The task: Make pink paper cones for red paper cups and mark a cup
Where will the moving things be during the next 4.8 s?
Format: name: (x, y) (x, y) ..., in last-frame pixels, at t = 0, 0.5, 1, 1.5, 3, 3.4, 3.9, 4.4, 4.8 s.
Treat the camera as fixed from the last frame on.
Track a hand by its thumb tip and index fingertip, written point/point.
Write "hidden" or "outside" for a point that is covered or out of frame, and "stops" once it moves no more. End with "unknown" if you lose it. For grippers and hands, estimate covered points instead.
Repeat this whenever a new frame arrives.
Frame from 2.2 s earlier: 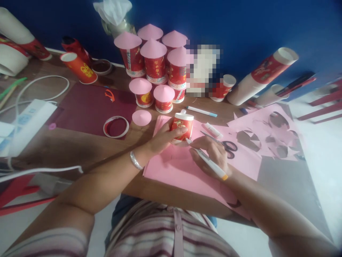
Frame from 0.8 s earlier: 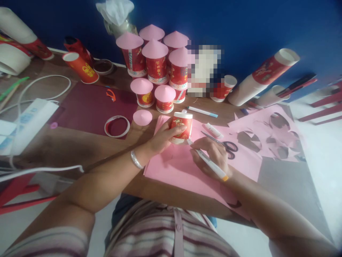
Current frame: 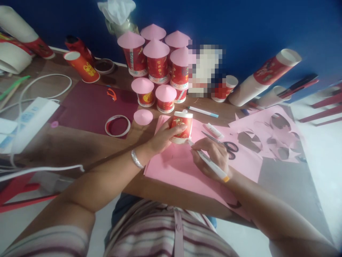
white marker with orange end: (213, 166) (212, 165) (213, 166) (213, 166) (209, 158) (204, 146) (202, 146) (202, 149) (212, 168)
left hand: (187, 125)/(186, 124) (188, 126)/(186, 124) (188, 126)/(186, 124) (189, 127)/(186, 125) (182, 122)/(184, 118) (181, 120)/(184, 118) (186, 123)/(188, 118) stops
right hand: (194, 148)/(193, 151) (192, 149)/(192, 150) (193, 149)/(192, 150) (193, 150)/(192, 151) (198, 149)/(191, 147) (193, 141)/(191, 140) (192, 141)/(191, 141) (191, 145)/(188, 140) (194, 154)/(191, 148)

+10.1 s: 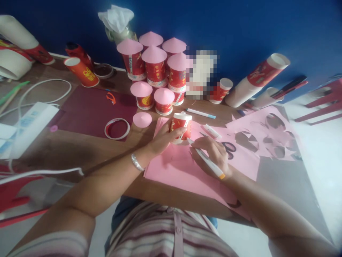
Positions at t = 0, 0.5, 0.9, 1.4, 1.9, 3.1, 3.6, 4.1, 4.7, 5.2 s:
white marker with orange end: (210, 163) (210, 164) (209, 165) (210, 165) (209, 167) (209, 169) (208, 168) (210, 167) (214, 169) (206, 151)
left hand: (186, 128)/(186, 122) (186, 127)/(187, 122) (186, 127)/(186, 123) (186, 127)/(186, 122) (186, 128)/(186, 125) (187, 128)/(185, 127) (187, 128)/(185, 126) (187, 129)/(187, 123) (185, 126)/(185, 123) (180, 121)/(185, 120)
right hand: (193, 146)/(192, 148) (194, 146)/(192, 150) (193, 147)/(191, 151) (195, 148)/(193, 152) (194, 149)/(191, 154) (191, 151)/(190, 156) (192, 150)/(190, 154) (192, 151)/(191, 155) (194, 152)/(191, 155) (195, 145)/(191, 145)

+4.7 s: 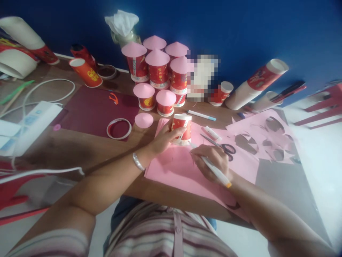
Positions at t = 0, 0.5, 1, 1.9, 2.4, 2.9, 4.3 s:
white marker with orange end: (215, 170) (207, 152) (210, 133) (208, 98) (207, 98) (215, 111) (224, 174)
left hand: (187, 127)/(187, 124) (181, 123)/(186, 121) (180, 123)/(183, 120) (182, 123)/(186, 121) (182, 122)/(186, 121) (183, 123)/(186, 120) (187, 126)/(188, 123)
right hand: (195, 153)/(192, 155) (196, 146)/(192, 146) (205, 130)/(199, 129) (208, 98)/(203, 96) (205, 99)/(201, 97) (211, 110)/(204, 105) (202, 159)/(196, 144)

